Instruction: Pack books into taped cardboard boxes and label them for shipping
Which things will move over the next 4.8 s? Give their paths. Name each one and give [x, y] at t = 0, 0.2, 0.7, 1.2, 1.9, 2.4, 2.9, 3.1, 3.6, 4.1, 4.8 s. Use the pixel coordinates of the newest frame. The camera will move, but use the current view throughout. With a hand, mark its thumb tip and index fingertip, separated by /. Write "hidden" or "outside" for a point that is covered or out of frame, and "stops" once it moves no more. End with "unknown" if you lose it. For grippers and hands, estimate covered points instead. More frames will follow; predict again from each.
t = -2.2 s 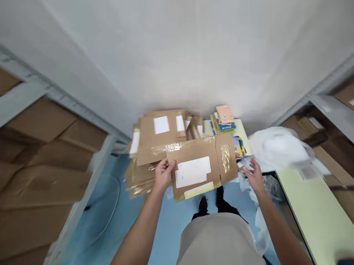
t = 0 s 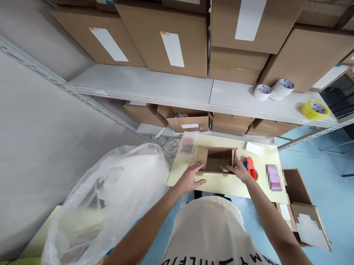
small brown cardboard box with white label: [217, 160] [216, 159] [218, 162] [218, 155] [217, 167] [219, 170] [221, 177] [218, 178] [217, 177] [217, 177] [217, 174]
blue and orange tape dispenser: [250, 167] [250, 167] [250, 167] [250, 167] [250, 167] [251, 167] [232, 169] [232, 169] [234, 171] [237, 173] [237, 175]
left hand: [206, 180]/[207, 164] [203, 171]/[204, 166] [201, 168]/[200, 166] [206, 154]/[202, 148] [209, 171]/[211, 159] [214, 177]/[213, 162] [217, 179]/[218, 168] [215, 173]/[218, 166] [221, 162]/[223, 168] [197, 166]/[198, 173] [211, 177]/[202, 163]
right hand: [228, 165]/[233, 151] [230, 163]/[229, 156] [232, 169]/[232, 171] [230, 155]/[241, 142] [230, 168]/[229, 164] [247, 173]/[249, 165] [236, 161]/[233, 165] [237, 162]/[234, 166] [240, 164]/[235, 166] [242, 168]/[241, 172] [240, 169]/[238, 171]

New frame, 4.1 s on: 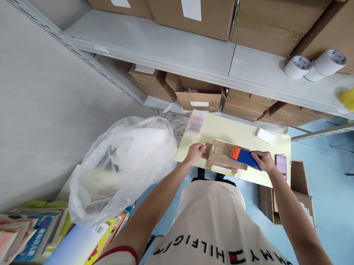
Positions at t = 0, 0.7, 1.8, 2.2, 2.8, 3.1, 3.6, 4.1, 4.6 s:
small brown cardboard box with white label: [224, 158] [225, 156] [234, 149] [235, 147] [228, 149] [233, 150] [227, 151] [231, 148] [228, 148]
blue and orange tape dispenser: [245, 158] [244, 158] [258, 156] [264, 160] [255, 158] [265, 162] stops
left hand: [204, 146]/[204, 152] [217, 158]/[208, 143] [234, 166]/[233, 143] [242, 161]/[243, 148] [242, 170]/[243, 157] [222, 146]/[216, 133] [209, 142]/[209, 138] [219, 136]/[219, 137] [208, 158]/[208, 148]
right hand: [252, 154]/[249, 157] [250, 154]/[246, 156] [261, 153]/[256, 155] [263, 158]/[269, 164] [253, 156]/[255, 161] [261, 170]/[260, 166] [233, 161]/[239, 146] unknown

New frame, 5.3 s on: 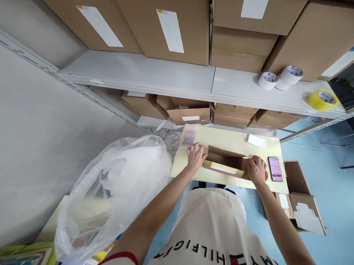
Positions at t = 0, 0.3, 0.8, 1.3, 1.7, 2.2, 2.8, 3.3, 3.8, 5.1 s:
small brown cardboard box with white label: [225, 162] [224, 162] [225, 151] [224, 156] [226, 156] [225, 154] [225, 153] [224, 158] [225, 154] [225, 149]
pale pink plastic-wrapped packet: [189, 135] [189, 135] [189, 135] [189, 135] [191, 135] [191, 140] [192, 147] [225, 142] [227, 154] hidden
left hand: [206, 154]/[205, 149] [211, 176]/[208, 156] [211, 163]/[208, 148] [193, 150]/[192, 147] [192, 145]/[185, 140] unknown
right hand: [247, 164]/[246, 162] [238, 177]/[238, 155] [231, 169]/[242, 148] [233, 168]/[245, 159] [230, 170]/[244, 159] [231, 169]/[244, 157] [234, 170]/[243, 157] [234, 168]/[242, 154] [234, 169]/[243, 154] [240, 158]/[239, 155]

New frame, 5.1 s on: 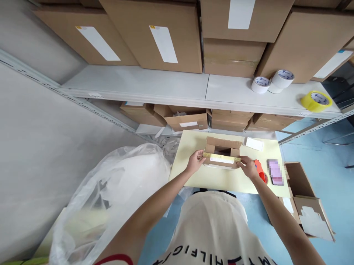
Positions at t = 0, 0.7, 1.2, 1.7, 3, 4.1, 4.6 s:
blue and orange tape dispenser: [261, 172] [261, 172] [261, 172] [258, 169] [226, 150] [230, 155] [244, 154]
left hand: [204, 158]/[203, 152] [202, 163]/[201, 156] [215, 167]/[218, 149] [219, 167]/[220, 149] [217, 147]/[217, 149] [213, 162]/[204, 147] [217, 167]/[216, 144]
right hand: [238, 163]/[237, 160] [235, 159]/[234, 155] [242, 163]/[241, 155] [253, 174]/[253, 175] [228, 143]/[237, 151] [231, 150]/[236, 154] [242, 150]/[251, 155]

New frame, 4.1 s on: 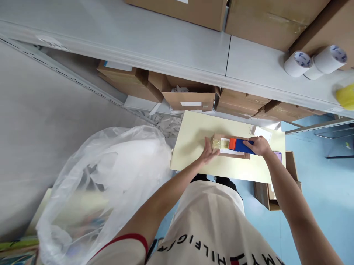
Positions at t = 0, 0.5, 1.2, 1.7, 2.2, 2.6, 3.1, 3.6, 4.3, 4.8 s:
small brown cardboard box with white label: [228, 146] [233, 145] [227, 144] [225, 143] [226, 144] [226, 145] [228, 150] [225, 150] [223, 153] [223, 153]
blue and orange tape dispenser: [241, 146] [257, 146] [260, 148] [256, 147] [264, 152] [260, 156] [262, 159] [262, 159] [259, 163] [262, 168]
left hand: [223, 152]/[212, 133] [225, 156]/[226, 131] [250, 159]/[245, 138] [247, 162]/[247, 148] [224, 145]/[218, 132] [215, 144]/[212, 137] [216, 150]/[213, 143] unknown
right hand: [244, 141]/[248, 145] [256, 142]/[263, 148] [262, 145]/[266, 152] [255, 146]/[257, 149] [266, 161]/[264, 158] [256, 165]/[257, 157] [243, 154]/[243, 147] [245, 151]/[244, 149] [261, 168]/[259, 170] [266, 174]/[260, 175]

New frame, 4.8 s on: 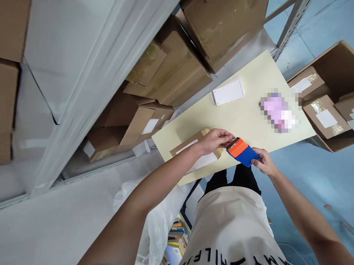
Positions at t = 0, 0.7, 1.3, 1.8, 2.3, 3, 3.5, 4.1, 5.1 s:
small brown cardboard box with white label: [196, 153] [196, 153] [196, 153] [197, 155] [194, 154] [188, 147] [188, 148] [180, 145] [182, 143]
blue and orange tape dispenser: [242, 152] [240, 150] [234, 166] [228, 167] [225, 167] [206, 132] [225, 177] [206, 133] [200, 126]
left hand: [236, 137]/[234, 140] [231, 134]/[226, 137] [214, 141]/[214, 141] [221, 147]/[222, 140] [202, 167]/[210, 153] [197, 136]/[194, 123] [195, 135]/[194, 122] [193, 144]/[178, 126] [194, 150]/[178, 133]
right hand: [249, 160]/[247, 160] [248, 153]/[249, 159] [240, 161]/[237, 174] [233, 162]/[231, 176] [230, 161]/[225, 174] [206, 130]/[206, 123] [230, 185]/[223, 163] [210, 140]/[203, 126] [205, 133]/[197, 119]

